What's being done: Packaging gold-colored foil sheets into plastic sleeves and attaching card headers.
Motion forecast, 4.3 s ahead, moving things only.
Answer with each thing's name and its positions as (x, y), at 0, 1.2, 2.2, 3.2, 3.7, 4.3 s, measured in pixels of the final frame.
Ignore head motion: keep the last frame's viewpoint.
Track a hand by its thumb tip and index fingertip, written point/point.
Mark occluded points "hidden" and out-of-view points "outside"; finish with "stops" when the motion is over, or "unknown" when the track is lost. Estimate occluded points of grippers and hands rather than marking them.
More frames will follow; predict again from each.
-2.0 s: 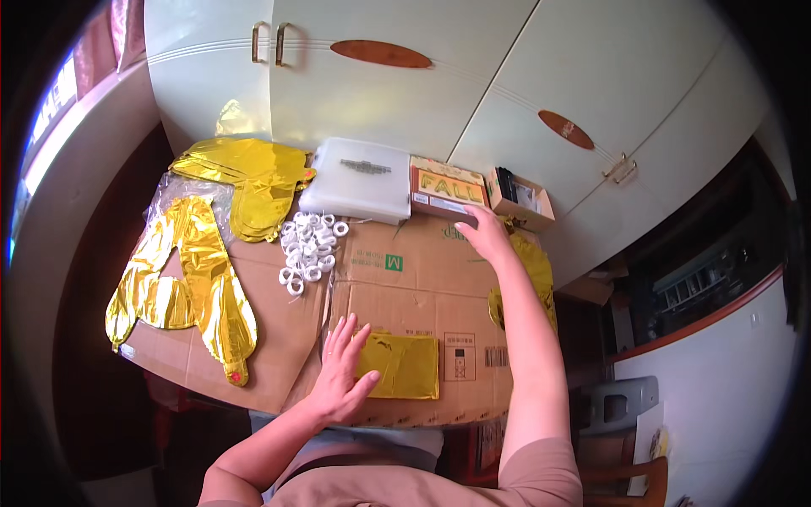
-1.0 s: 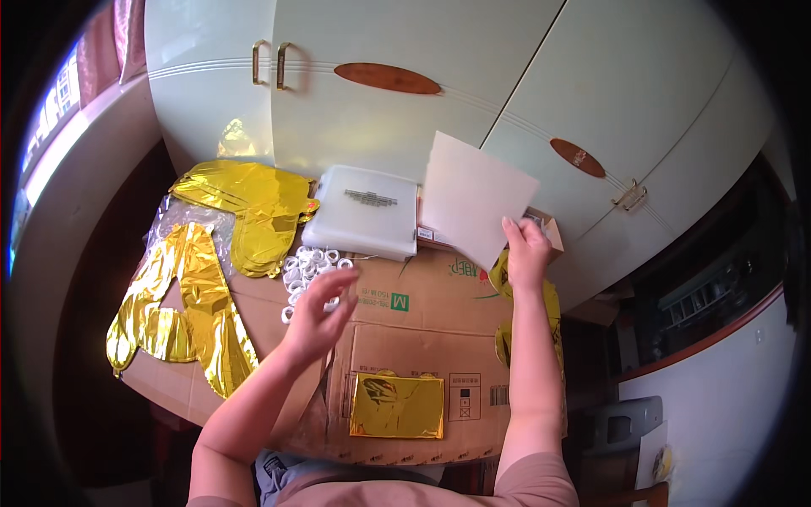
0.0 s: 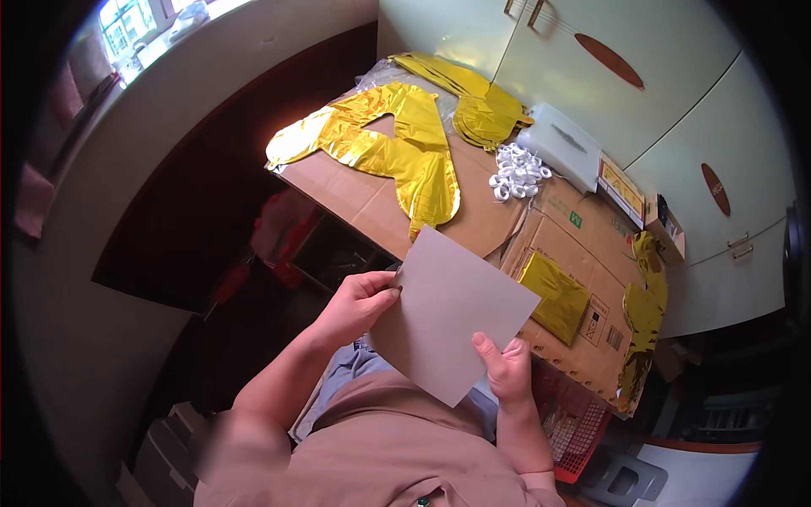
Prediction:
printed header card with grey back: (450, 313) (414, 285) (424, 283) (453, 307) (446, 313) (452, 307)
left hand: (397, 292)/(411, 283) (368, 266)/(370, 265) (355, 240)/(360, 246) (400, 279)/(403, 281) (393, 290)/(395, 295) (397, 286)/(400, 294)
right hand: (476, 336)/(471, 339) (447, 296)/(452, 320) (461, 295)/(459, 307) (483, 324)/(480, 339) (475, 330)/(473, 340) (483, 326)/(480, 340)

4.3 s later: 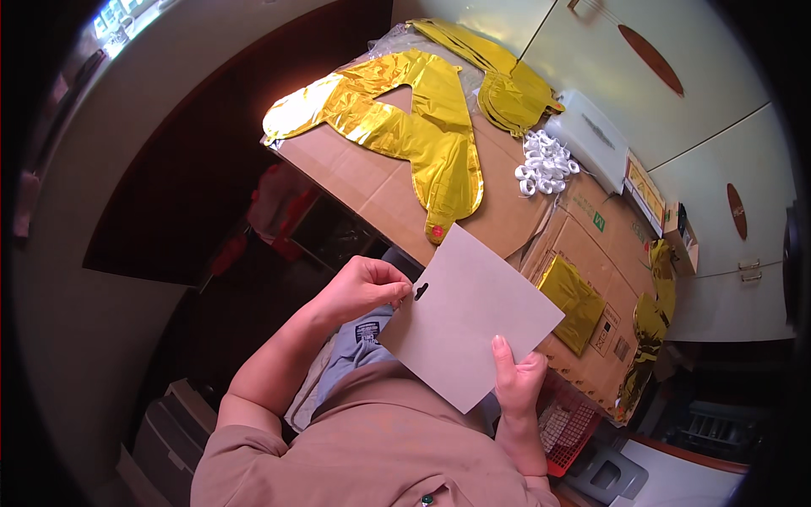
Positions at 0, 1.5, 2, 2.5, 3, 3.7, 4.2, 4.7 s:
printed header card with grey back: (469, 317) (453, 329) (464, 325) (494, 318) (508, 297) (594, 303) (599, 306) (605, 298)
left hand: (408, 286)/(410, 293) (406, 263)/(407, 269) (345, 235)/(342, 234) (322, 201)/(321, 203) (303, 201)/(301, 208) (563, 164)/(563, 159) (575, 144)/(572, 141) (583, 143)/(590, 143)
right hand: (498, 337)/(493, 349) (483, 344)/(477, 345) (498, 341)/(491, 346) (520, 339)/(511, 339) (533, 326)/(529, 321) (620, 331)/(616, 319) (619, 336)/(618, 324) (625, 328)/(625, 316)

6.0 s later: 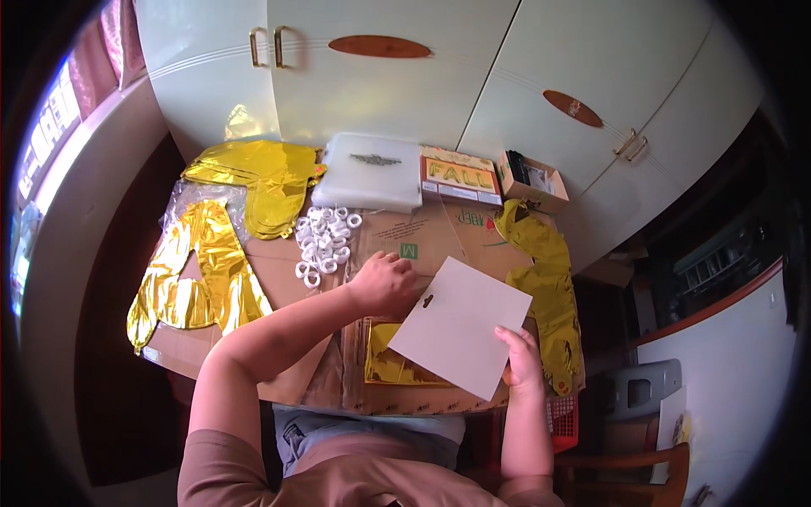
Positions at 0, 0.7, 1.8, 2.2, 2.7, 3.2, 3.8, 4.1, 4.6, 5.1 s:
printed header card with grey back: (460, 327) (441, 324) (437, 301) (445, 304) (438, 290) (438, 284) (427, 291) stops
white ribbon coil: hidden hidden hidden hidden (354, 219) (354, 219) (354, 219) (355, 218) (413, 209) (430, 293)
clear plastic sleeve: (408, 248) (424, 249) (422, 257) (424, 257) (425, 253) (424, 255) (418, 257) (421, 258) stops
left hand: (409, 287)/(406, 280) (400, 269)/(395, 268) (400, 268)/(396, 266) (407, 264)/(402, 262) (408, 261)/(404, 256) (413, 267)/(409, 263) (409, 273)/(411, 270) (415, 273)/(419, 263) (416, 276)/(417, 270) (417, 270)/(413, 267)
right hand: (500, 328)/(491, 319) (478, 323)/(470, 316) (460, 325)/(454, 317) (464, 327)/(457, 319) (450, 311)/(446, 308) (452, 302)/(450, 306) (411, 257)/(407, 257) (362, 219)/(359, 215) (422, 213)/(421, 211) (434, 294)/(439, 293)

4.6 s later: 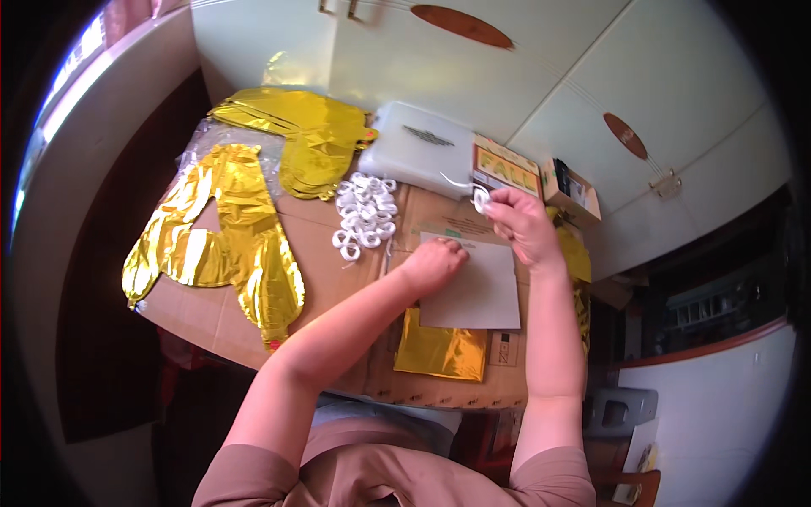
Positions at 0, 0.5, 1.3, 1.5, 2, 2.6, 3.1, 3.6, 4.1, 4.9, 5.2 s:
folded gold foil bundle: (441, 345) (441, 345) (444, 345) (438, 346) (413, 395) (409, 398) (412, 406) (417, 410) (421, 414) (409, 441) (410, 448)
white ribbon coil: (482, 199) (469, 285) stops
left hand: (454, 264)/(455, 258) (457, 259)/(452, 255) (399, 356)/(398, 337) (400, 363)/(401, 339) (368, 410)/(365, 400) (386, 403)/(392, 396) (388, 409)/(395, 403) (387, 417)/(392, 410) (382, 422)/(388, 414) (374, 455)/(378, 413) (373, 463)/(406, 432)
right hand: (488, 206)/(486, 203) (471, 287)/(475, 286) (479, 357)/(490, 342) (466, 358)/(479, 339) (449, 401)/(456, 383) (448, 399)/(461, 375) (445, 395)/(447, 371) (445, 411)/(440, 388) (448, 412)/(448, 399) (444, 443)/(444, 435) (439, 449)/(439, 441)

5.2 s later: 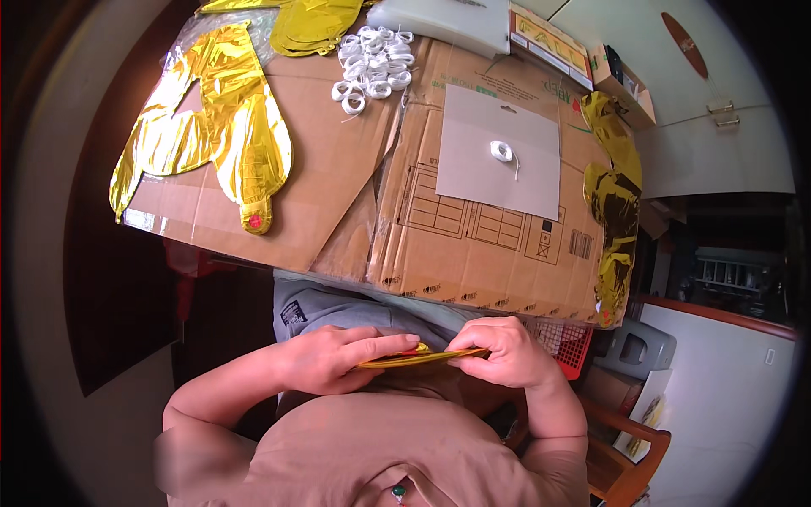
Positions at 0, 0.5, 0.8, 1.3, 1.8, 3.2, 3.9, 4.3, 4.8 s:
folded gold foil bundle: (418, 359) (415, 368) (416, 370) (414, 371) (415, 361) (502, 161) stops
left hand: (371, 375)/(414, 336) (376, 382)/(402, 329) (372, 383)/(418, 353) (373, 387)/(403, 340) (385, 367)/(396, 347) (465, 152)/(463, 94) (452, 167)/(474, 141) (494, 162)/(502, 122) (488, 168)/(487, 120)
right hand: (455, 362)/(455, 351) (454, 371)/(453, 361) (458, 372)/(452, 363) (457, 374)/(450, 367) (451, 360)/(450, 351) (524, 152)/(522, 146) (522, 153)/(528, 142) (526, 149)/(535, 132) (500, 165)/(521, 129)

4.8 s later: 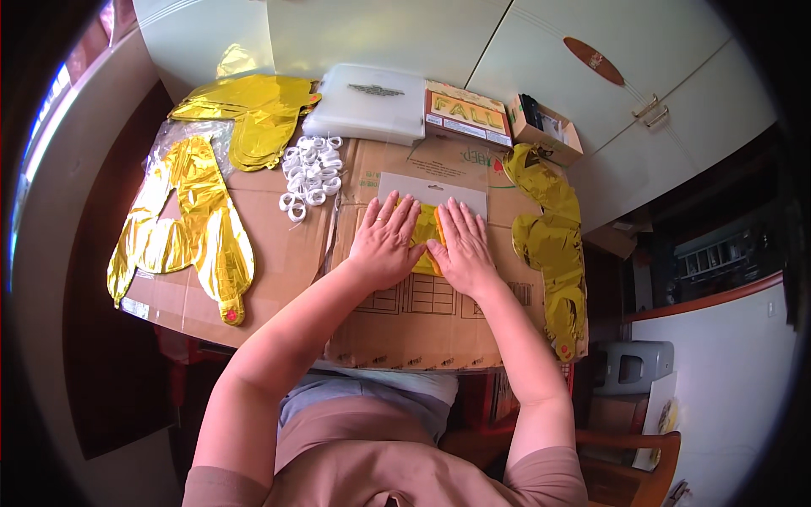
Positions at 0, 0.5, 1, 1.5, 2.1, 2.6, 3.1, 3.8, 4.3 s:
left hand: (421, 246)/(414, 204) (417, 249)/(411, 205) (419, 246)/(411, 203) (417, 247)/(410, 204) (393, 198)/(403, 190) (392, 210)/(401, 200) (403, 273)/(419, 242) (384, 280)/(399, 262) (375, 281)/(395, 262)

